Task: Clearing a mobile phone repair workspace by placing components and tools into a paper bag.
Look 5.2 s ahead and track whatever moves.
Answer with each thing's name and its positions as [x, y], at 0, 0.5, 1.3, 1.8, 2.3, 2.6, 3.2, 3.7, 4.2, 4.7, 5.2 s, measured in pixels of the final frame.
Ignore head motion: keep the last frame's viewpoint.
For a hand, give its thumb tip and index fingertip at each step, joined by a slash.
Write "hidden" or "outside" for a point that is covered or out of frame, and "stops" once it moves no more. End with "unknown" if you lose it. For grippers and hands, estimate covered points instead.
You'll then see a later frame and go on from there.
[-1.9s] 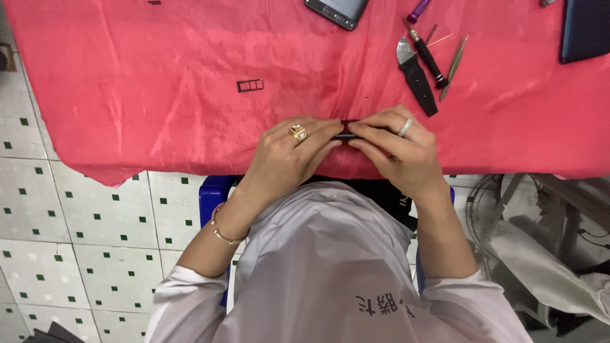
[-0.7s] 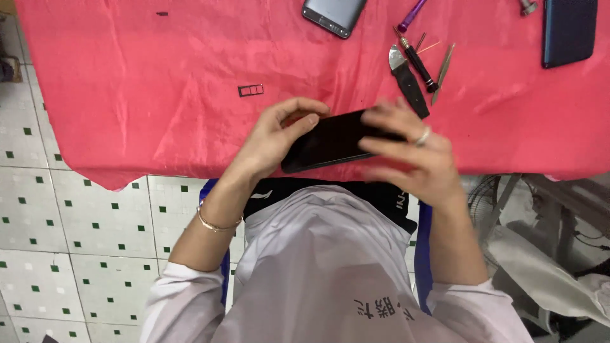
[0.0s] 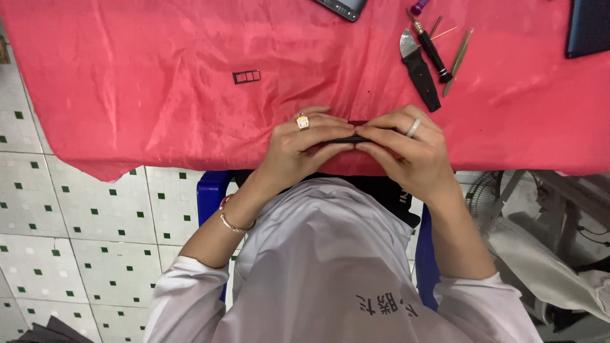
black smartphone: [351, 137] [353, 132] [349, 126] [345, 125] [351, 124] [355, 124] [359, 130] [399, 97] [356, 170] [268, 130] [210, 144]
black SIM card tray: [247, 76] [247, 76] [247, 76] [247, 76] [247, 76] [247, 76] [247, 76] [247, 76] [247, 76] [240, 80] [234, 85]
left hand: [352, 146]/[355, 133] [351, 142]/[351, 131] [331, 143]/[331, 132] [344, 142]/[341, 130] [344, 138]/[344, 131] [326, 140]/[328, 126] [325, 146]/[328, 130] [371, 161]/[380, 148] [336, 152]/[338, 135] [241, 123]/[232, 106] [176, 116]/[201, 91]
right hand: [360, 139]/[360, 132] [358, 132]/[360, 130] [365, 137]/[366, 133] [353, 138]/[352, 135] [355, 136]/[356, 134] [386, 139]/[390, 129] [394, 143]/[397, 133] [420, 115]/[406, 101] [351, 176]/[350, 171] [306, 145]/[299, 166] [232, 97]/[229, 90]

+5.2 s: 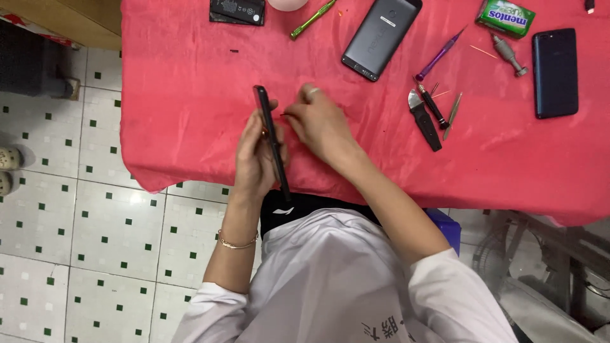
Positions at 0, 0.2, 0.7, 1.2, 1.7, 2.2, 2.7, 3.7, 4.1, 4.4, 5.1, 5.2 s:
black smartphone: [273, 143] [294, 133] [371, 153] [374, 151] [378, 154] [381, 161] [382, 154] [380, 189] [380, 179] [379, 179] [381, 182] [383, 182]
black SIM card tray: [285, 114] [347, 107] [403, 142] [390, 159] [397, 165] [416, 151] [394, 157] [405, 181] [400, 180] [399, 179] [402, 183] [403, 185]
left hand: [257, 118]/[274, 106] [286, 130]/[278, 103] [380, 173]/[382, 110] [375, 183]/[375, 112] [378, 183]/[374, 116] [390, 176]/[392, 126] [384, 163]/[393, 118] [391, 162]/[398, 132] [394, 167]/[395, 134] [397, 170]/[397, 139] [400, 175]/[397, 142] [401, 177]/[399, 143]
right hand: [291, 115]/[289, 111] [343, 114]/[340, 102] [420, 146]/[411, 140] [403, 177]/[411, 155] [412, 177]/[420, 169] [441, 160]/[431, 158] [413, 164]/[404, 162] [421, 184]/[415, 201] [414, 184]/[413, 203] [416, 186]/[421, 206] [419, 184]/[415, 202] [420, 186]/[416, 204]

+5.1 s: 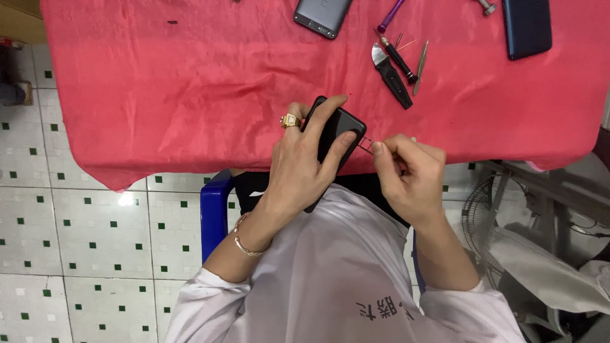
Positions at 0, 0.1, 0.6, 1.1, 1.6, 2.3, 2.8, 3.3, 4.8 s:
black smartphone: [334, 145] [335, 145] [333, 146] [322, 157] [326, 164] [332, 165] [308, 104] [295, 56] [289, 60]
black SIM card tray: [367, 145] [368, 147] [365, 145] [373, 132] [360, 146] hidden hidden hidden hidden
black precision screwdriver: [399, 61] [399, 61] [399, 61] [399, 61] [399, 61] [399, 61] [399, 61] [398, 56] [368, 86]
left hand: [352, 134]/[345, 98] [353, 136]/[347, 98] [349, 135]/[340, 97] [335, 124]/[330, 88] [343, 131]/[343, 92] [350, 136]/[355, 107] [329, 89]/[330, 49] [280, 32]/[277, 10] [345, 59]/[345, 65]
right hand: [377, 142]/[376, 163] [379, 144]/[377, 165] [373, 146]/[370, 154] [376, 151]/[379, 141] [371, 156]/[368, 147] [355, 147]/[351, 114] [423, 49]/[422, 42] [412, 29]/[414, 31] [368, 83]/[365, 74]

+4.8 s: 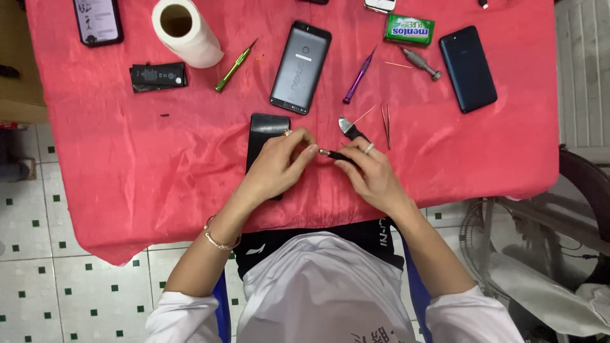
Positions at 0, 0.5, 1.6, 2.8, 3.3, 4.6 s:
black precision screwdriver: [339, 157] [341, 156] [336, 167] [304, 175] [321, 181] [329, 171]
left hand: [314, 146]/[315, 149] [303, 141]/[295, 147] [325, 163]/[327, 165] [301, 178]/[309, 180] [317, 186]/[325, 184] [320, 169]/[325, 156]
right hand: [337, 160]/[334, 152] [345, 158]/[334, 168] [345, 173]/[338, 174] [352, 152]/[341, 143] [343, 181]/[334, 175] [326, 174]/[324, 166]

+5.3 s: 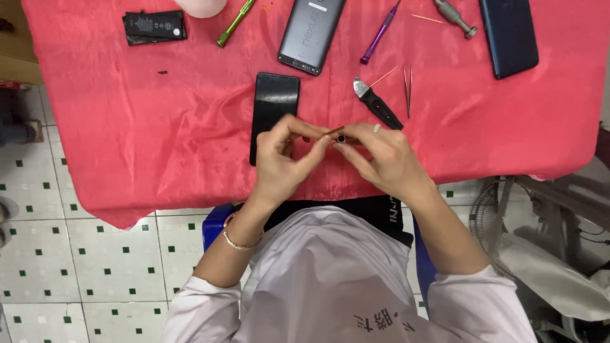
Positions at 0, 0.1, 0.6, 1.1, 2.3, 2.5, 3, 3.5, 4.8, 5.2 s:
black precision screwdriver: [340, 138] [339, 140] [343, 136] [340, 137] [335, 139] [335, 142] [324, 130] [322, 135] [362, 136] [378, 126]
left hand: [331, 140]/[326, 134] [332, 138]/[323, 134] [327, 138]/[338, 117] [331, 140]/[336, 124] [333, 156]/[335, 131] [331, 152]/[335, 126] [327, 134]/[333, 121] [332, 145]/[333, 130] [331, 122]/[355, 128] [349, 141]/[349, 127]
right hand: [336, 145]/[336, 133] [334, 146]/[333, 134] [342, 140]/[334, 127] [342, 140]/[341, 109] [336, 146]/[334, 125] [336, 147]/[336, 125] [358, 139]/[355, 128] [356, 137]/[348, 130] [378, 134]/[388, 146] [407, 113]/[409, 141]

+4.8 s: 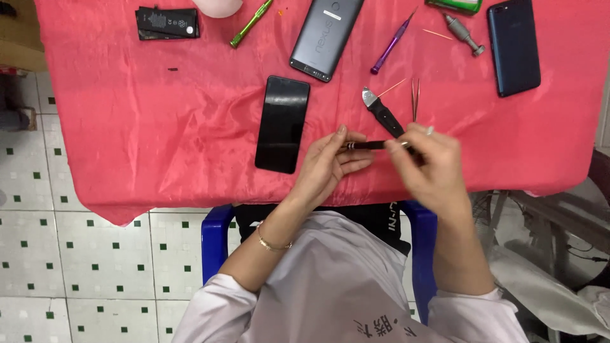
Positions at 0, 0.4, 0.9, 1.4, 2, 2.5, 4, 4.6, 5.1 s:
black precision screwdriver: [372, 145] [389, 137] [401, 128] [396, 131] [356, 139] [364, 141] hidden hidden hidden
thin metal screwdriver bits: hidden hidden [347, 123] [342, 134] [341, 131] [338, 132] [332, 134] [327, 136] [336, 137]
left hand: [342, 129]/[363, 136] [360, 149]/[360, 136] [341, 126]/[343, 123] [334, 120]/[336, 117] [335, 122]/[337, 118] [335, 126]/[336, 121] [328, 123]/[341, 112] [324, 124]/[340, 114] [331, 126]/[344, 115]
right hand: [388, 144]/[397, 156] [419, 125]/[418, 153] [426, 120]/[427, 146] [417, 125]/[417, 148] [350, 141]/[351, 127] [346, 131]/[346, 126] [346, 139]/[345, 138] [346, 135]/[342, 134] [353, 133]/[345, 127]

